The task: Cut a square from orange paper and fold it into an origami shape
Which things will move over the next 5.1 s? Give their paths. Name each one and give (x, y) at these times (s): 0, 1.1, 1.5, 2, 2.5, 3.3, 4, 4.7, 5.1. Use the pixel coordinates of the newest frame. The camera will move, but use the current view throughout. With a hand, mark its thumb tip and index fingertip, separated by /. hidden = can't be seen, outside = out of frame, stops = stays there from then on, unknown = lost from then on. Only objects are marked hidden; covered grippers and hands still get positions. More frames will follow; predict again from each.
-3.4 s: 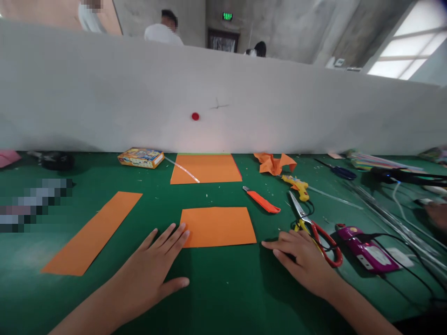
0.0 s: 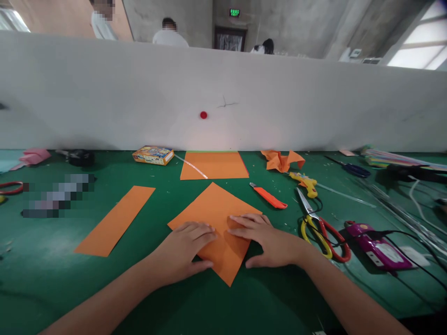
square orange paper: (220, 224) (219, 219) stops
left hand: (211, 264)/(218, 238) (204, 248)/(216, 244) (206, 255)/(216, 246) (207, 247)/(208, 253) (207, 251)/(223, 244) (200, 248)/(224, 240) (208, 254)/(223, 238) (208, 257)/(219, 242) (201, 259)/(210, 253)
right hand: (243, 267)/(228, 231) (238, 243)/(238, 245) (237, 243)/(242, 248) (236, 244)/(240, 250) (234, 232)/(234, 229) (233, 233)/(223, 227) (233, 234)/(223, 226) (234, 237)/(223, 226) (234, 239)/(223, 227)

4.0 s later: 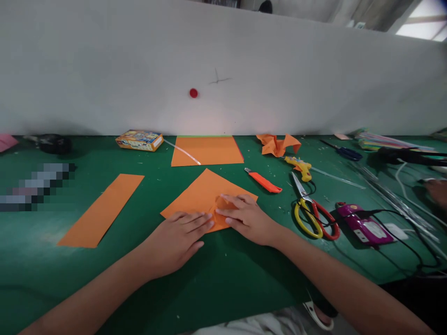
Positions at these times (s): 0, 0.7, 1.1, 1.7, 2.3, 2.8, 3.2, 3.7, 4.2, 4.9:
left hand: (201, 240)/(216, 224) (201, 244)/(212, 228) (193, 246)/(203, 239) (193, 246)/(206, 237) (193, 242)/(206, 241) (193, 239)/(206, 240) (193, 240)/(206, 239) (193, 239)/(206, 239) (191, 240)/(205, 240) (196, 238)/(203, 240)
right hand: (226, 220)/(216, 212) (228, 223)/(216, 213) (227, 224)/(216, 213) (227, 236)/(216, 212) (224, 246)/(207, 236) (244, 213)/(238, 221) (233, 222)/(227, 221) (226, 235)/(225, 238) (244, 230)/(246, 239) (245, 226)/(244, 234)

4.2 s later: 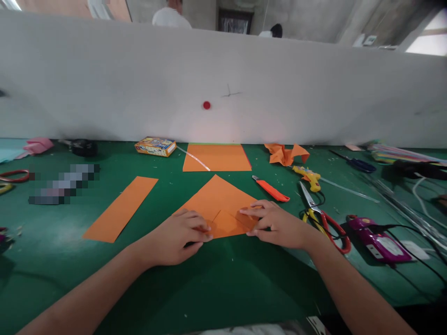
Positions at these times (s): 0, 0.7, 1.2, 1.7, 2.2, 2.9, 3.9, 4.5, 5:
left hand: (201, 241)/(213, 242) (205, 239)/(212, 242) (204, 240)/(211, 243) (202, 239)/(211, 242) (207, 242)/(220, 239) (183, 238)/(190, 251) (180, 235)/(187, 247) (201, 233)/(216, 227) (203, 240)/(214, 227)
right hand: (252, 236)/(253, 244) (253, 231)/(252, 240) (253, 233)/(255, 241) (259, 224)/(259, 233) (238, 239)/(233, 241) (254, 232)/(255, 240) (267, 222)/(265, 228) (265, 222)/(254, 218) (255, 240)/(247, 217)

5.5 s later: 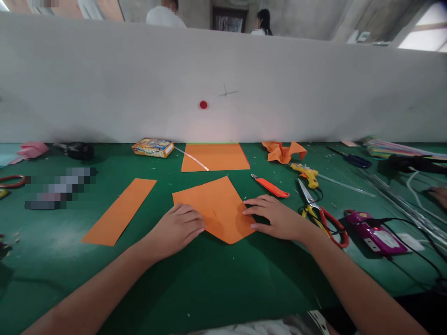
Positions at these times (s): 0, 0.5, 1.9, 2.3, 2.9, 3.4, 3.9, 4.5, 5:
square orange paper: (217, 209) (213, 205) (216, 208) (216, 209) (217, 211) (218, 210) (219, 211) (225, 219) (225, 220)
left hand: (204, 228)/(206, 230) (204, 233)/(212, 216) (199, 235)/(211, 229) (199, 236)/(208, 231) (197, 237)/(207, 232) (197, 237)/(206, 235) (199, 239)/(208, 239) (208, 258)/(224, 250) (219, 271)/(239, 252)
right hand: (251, 228)/(243, 215) (247, 231)/(237, 213) (258, 238)/(233, 223) (243, 232)/(231, 233) (238, 248)/(225, 228) (244, 226)/(227, 228) (231, 232)/(239, 234) (230, 234)/(227, 216) (229, 229)/(227, 212)

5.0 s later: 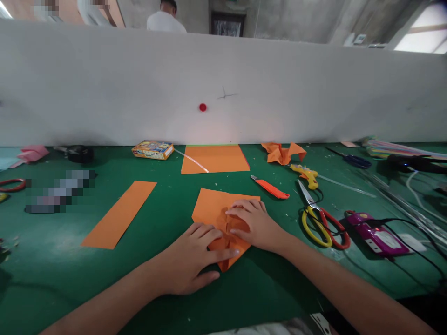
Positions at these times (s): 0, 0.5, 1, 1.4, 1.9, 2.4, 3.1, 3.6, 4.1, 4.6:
left hand: (219, 274)/(239, 255) (221, 274)/(236, 256) (219, 275)/(236, 254) (218, 277)/(235, 255) (206, 278)/(228, 266) (207, 280)/(232, 269) (211, 281)/(232, 270) (213, 282)/(231, 272) (211, 279)/(232, 271) (210, 279)/(231, 270)
right hand: (229, 231)/(227, 214) (235, 231)/(230, 230) (235, 231)/(231, 231) (235, 230)/(231, 229) (237, 230)/(231, 229) (237, 230)/(232, 229) (238, 252)/(233, 252) (236, 267)/(236, 266) (240, 251)/(249, 257) (259, 222)/(263, 231)

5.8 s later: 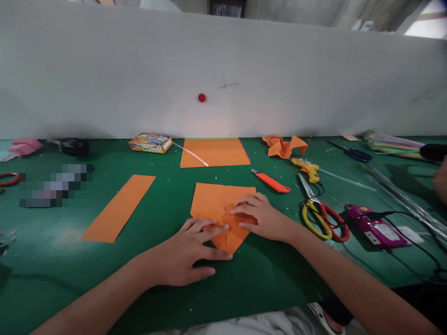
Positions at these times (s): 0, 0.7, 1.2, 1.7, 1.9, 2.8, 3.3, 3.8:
left hand: (212, 271)/(233, 260) (213, 271)/(231, 262) (212, 268)/(229, 262) (211, 268)/(217, 251) (208, 253)/(220, 232) (204, 257)/(216, 238) (197, 235)/(214, 232) (205, 248)/(224, 240)
right hand: (239, 225)/(231, 213) (251, 238)/(246, 243) (266, 212)/(263, 220) (265, 212)/(252, 194) (264, 212)/(250, 195) (264, 206)/(248, 203) (264, 216)/(252, 220) (247, 231)/(239, 222)

